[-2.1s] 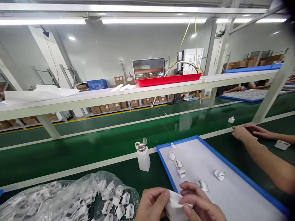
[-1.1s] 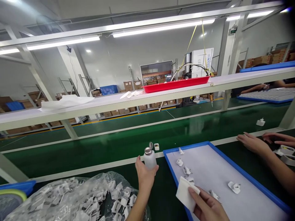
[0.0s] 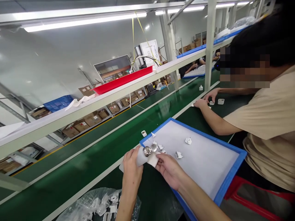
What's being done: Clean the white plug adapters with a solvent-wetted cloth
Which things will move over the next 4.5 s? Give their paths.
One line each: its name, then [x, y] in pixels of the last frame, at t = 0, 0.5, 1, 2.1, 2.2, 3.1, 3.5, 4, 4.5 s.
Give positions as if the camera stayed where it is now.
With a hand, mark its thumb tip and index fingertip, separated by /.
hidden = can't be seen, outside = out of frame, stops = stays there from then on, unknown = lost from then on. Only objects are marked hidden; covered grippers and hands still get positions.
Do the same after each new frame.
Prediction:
white solvent bottle with metal flip cap: [137, 158] [135, 156] [133, 156] [133, 156] [132, 156] [131, 154] [131, 154] [132, 157] [137, 160]
left hand: [136, 163]/[141, 147] [134, 159]/[140, 145] [132, 160]/[139, 143] [131, 160]/[139, 144] [132, 160]/[139, 144] [130, 159]/[138, 142] [131, 160]/[138, 142] [132, 161]/[138, 145] [141, 169]/[139, 151]
right hand: [156, 154]/[154, 151] [155, 149]/[153, 148] [155, 147]/[152, 147] [155, 147]/[153, 148] [155, 147]/[153, 147] [154, 146]/[152, 145] [153, 147]/[152, 147] [153, 148]/[152, 149] [155, 157]/[151, 152]

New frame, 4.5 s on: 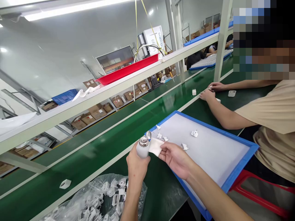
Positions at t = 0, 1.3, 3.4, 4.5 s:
folded white cloth: [156, 147] [150, 146] hidden [160, 185]
left hand: [146, 157]/[144, 141] [149, 147]/[147, 143] [154, 201]/[156, 188] [153, 198]/[159, 184]
right hand: [160, 146]/[156, 142] [149, 152]/[147, 140] unknown

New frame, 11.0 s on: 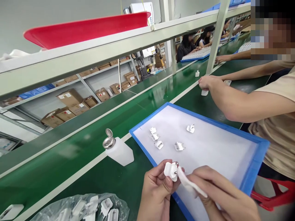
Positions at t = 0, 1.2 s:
folded white cloth: [189, 184] [209, 165]
white plug adapter: [171, 171] [167, 166]
left hand: [175, 175]/[171, 160] [165, 163]/[164, 158]
right hand: [199, 189]/[187, 185] [216, 171]/[210, 160]

